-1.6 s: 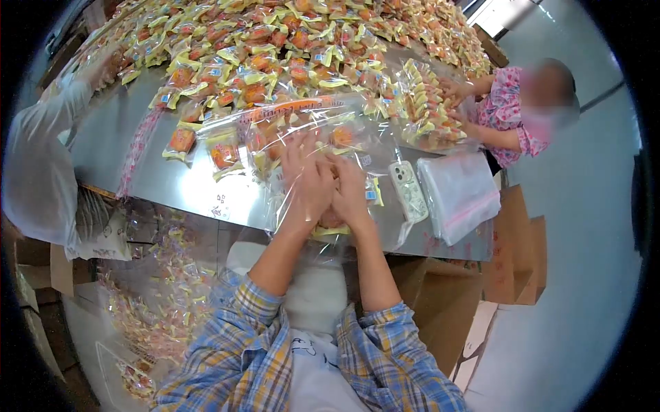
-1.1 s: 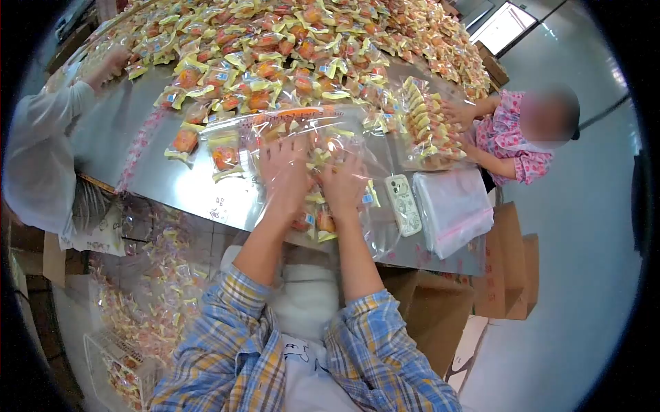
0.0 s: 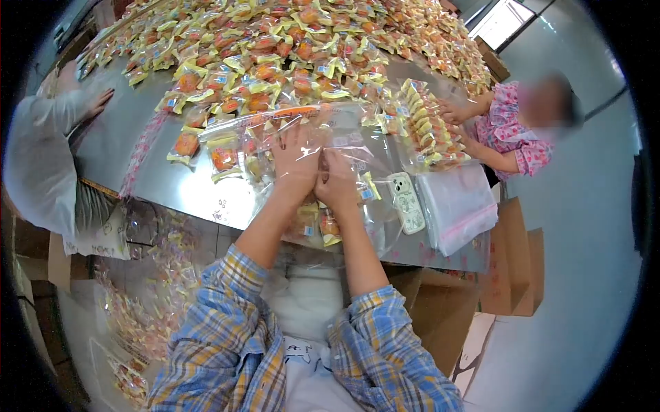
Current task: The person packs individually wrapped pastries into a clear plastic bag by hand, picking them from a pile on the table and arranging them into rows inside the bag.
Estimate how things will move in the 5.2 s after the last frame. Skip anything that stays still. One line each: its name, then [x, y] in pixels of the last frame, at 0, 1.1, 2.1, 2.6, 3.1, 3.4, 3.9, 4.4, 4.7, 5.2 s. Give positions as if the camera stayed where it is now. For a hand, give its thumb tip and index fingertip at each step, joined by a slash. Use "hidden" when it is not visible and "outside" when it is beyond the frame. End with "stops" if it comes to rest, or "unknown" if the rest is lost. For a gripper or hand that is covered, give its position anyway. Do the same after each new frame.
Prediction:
wrapped pastry with yellow ends: hidden [346, 137] [346, 137] [345, 140] [334, 147] [333, 150] [341, 149] [333, 152] [338, 149] [337, 148]
left hand: [313, 154]/[322, 132] [314, 153]/[317, 133] [312, 156]/[316, 137] [320, 160]/[321, 139] [311, 161]/[316, 139] [313, 157]/[315, 135] [312, 159]/[319, 134] [314, 160]/[317, 138] [321, 163]/[324, 142] [323, 162]/[322, 140]
right hand: [318, 170]/[324, 147] [323, 166]/[335, 143] [321, 162]/[332, 141] [335, 152]/[357, 134] [330, 161]/[342, 143] [325, 162]/[334, 144] [333, 154]/[339, 145] [324, 163]/[334, 140] [329, 166]/[341, 143] [332, 169]/[343, 140]

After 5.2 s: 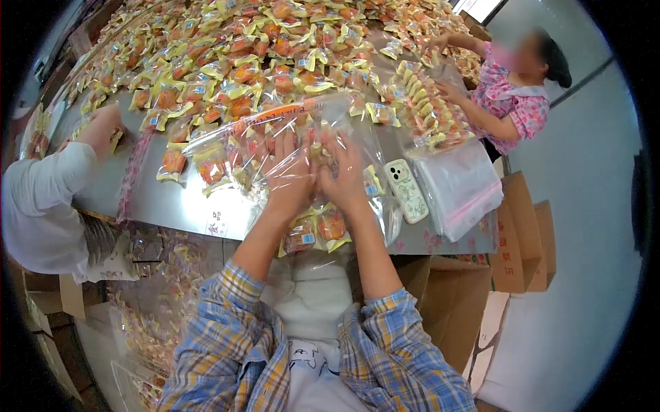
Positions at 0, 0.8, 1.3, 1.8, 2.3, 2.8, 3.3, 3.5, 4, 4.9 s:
wrapped pastry with yellow ends: [367, 183] [351, 167] [352, 157] [343, 138] [338, 129] [340, 130] [344, 129] [346, 125] [340, 133] [340, 133]
wrapped pastry with yellow ends: [331, 225] [331, 225] [331, 225] [331, 225] [331, 225] [331, 225] [331, 225] [331, 225] [338, 221] [351, 134]
left hand: [314, 161]/[309, 138] [323, 160]/[323, 134] [327, 157]/[322, 138] [326, 158]/[327, 141] [328, 165]/[326, 160] [332, 173]/[331, 162] [326, 166]/[330, 141] [327, 168]/[330, 140] [326, 167]/[333, 136] [321, 164]/[326, 140]
right hand: [323, 167]/[331, 136] [334, 177]/[341, 148] [347, 163]/[354, 152] [341, 152]/[350, 137] [329, 154]/[347, 125] [339, 160]/[355, 130] [345, 151]/[345, 132] [348, 152]/[353, 130] [331, 226]/[341, 199] [335, 151]/[353, 135]

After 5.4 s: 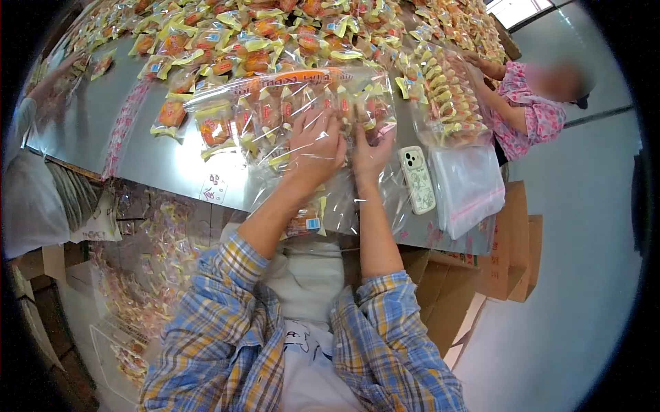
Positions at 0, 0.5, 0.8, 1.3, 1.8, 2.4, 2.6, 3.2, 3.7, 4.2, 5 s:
wrapped pastry with yellow ends: [304, 219] [304, 219] [307, 214] [362, 186] [355, 153] [344, 144] [346, 134] [352, 123] hidden hidden hidden
left hand: [339, 138]/[339, 118] [337, 141]/[347, 115] [334, 138]/[347, 112] [330, 131]/[336, 108] [328, 137]/[326, 113] [326, 137]/[319, 115] [321, 138]/[321, 121] [326, 120]/[320, 96] [331, 117]/[330, 96] [341, 116]/[340, 93] [342, 114]/[343, 92]
right hand: [359, 125]/[369, 126] [343, 175]/[358, 151] [310, 220]/[331, 180] [343, 193]/[373, 167] [351, 162]/[364, 138] [340, 155]/[355, 131] [340, 152]/[353, 123] [345, 138]/[351, 113] [345, 124]/[351, 97] [360, 119]/[367, 105] [345, 128]/[368, 107]

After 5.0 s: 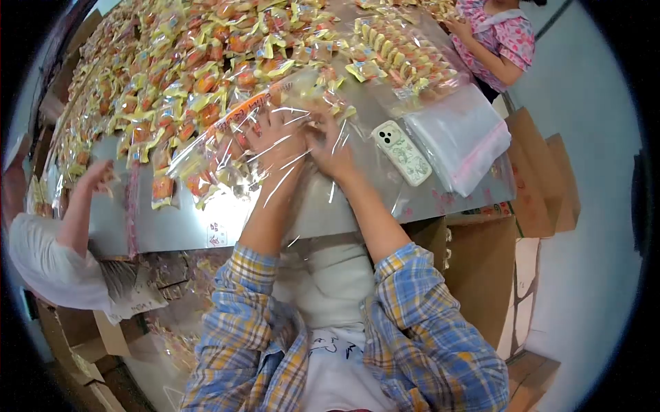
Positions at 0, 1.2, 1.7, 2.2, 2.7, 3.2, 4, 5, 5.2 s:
clear plastic bag with orange printed band: [284, 152] [282, 156] [289, 158] [294, 162] [292, 165] [286, 170] [279, 173] [281, 187] [273, 190]
left hand: [294, 127]/[285, 108] [310, 135]/[308, 114] [326, 125]/[336, 104] [341, 129]/[344, 109] [345, 142]/[343, 122] [345, 145]/[346, 127] [342, 151]/[335, 133] [228, 269]/[227, 263] [230, 277]/[228, 270]
right hand: [306, 137]/[319, 109] [324, 145]/[333, 115] [342, 207]/[361, 187] [380, 195]/[379, 188] [371, 217]/[371, 210] [368, 222]/[371, 221] [346, 229]/[350, 225] [227, 220]/[209, 194] [217, 209]/[210, 188]

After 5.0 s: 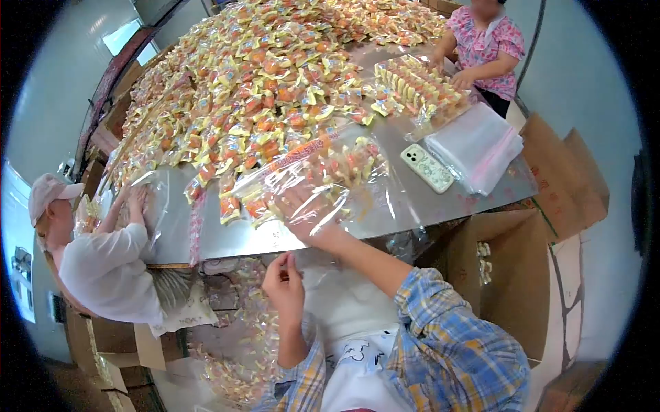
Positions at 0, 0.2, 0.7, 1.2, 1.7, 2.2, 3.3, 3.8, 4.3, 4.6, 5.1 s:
wrapped pastry with yellow ends: hidden hidden hidden hidden hidden [336, 206] [340, 212] [331, 218] stops
left hand: [289, 258]/[288, 255] [290, 265]/[289, 260] [293, 269]/[291, 263] [305, 277]/[292, 266] [321, 292]/[311, 285] [318, 290]/[297, 271] [326, 296]/[320, 296] [328, 281]/[325, 283] [322, 272]/[320, 277] [321, 274]/[321, 276] [322, 268]/[322, 274]
right hand: [290, 220]/[277, 198] [281, 214]/[276, 197] [290, 202]/[281, 186] [298, 210]/[296, 182] [327, 222]/[330, 200] [331, 220]/[338, 198] [335, 218]/[332, 200] [332, 223]/[323, 208] stops

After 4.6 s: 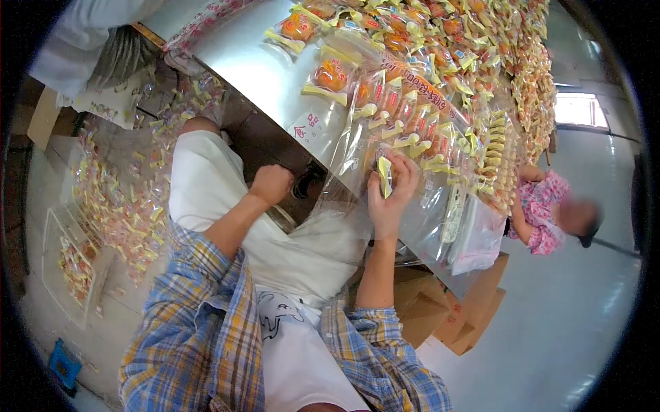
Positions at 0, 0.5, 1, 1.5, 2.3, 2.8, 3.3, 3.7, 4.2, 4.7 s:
wrapped pastry with yellow ends: [384, 174] [384, 174] [386, 177] [371, 164] [356, 143] stops
left hand: [286, 183]/[284, 185] [297, 183]/[290, 187] [299, 187]/[288, 191] [294, 190]/[286, 192] [293, 191]/[288, 193] [289, 196]/[289, 197] [283, 197]/[278, 196] [219, 178]/[209, 150] [217, 170]/[207, 138] [206, 170]/[200, 139]
right hand: [377, 175]/[390, 158] [377, 176]/[390, 158] [380, 176]/[394, 161] [361, 177]/[383, 169] [337, 167]/[370, 143] [351, 251]/[352, 250] [480, 333]/[496, 324] [540, 343]/[535, 345] [542, 278]/[544, 258] [538, 257]/[536, 227]

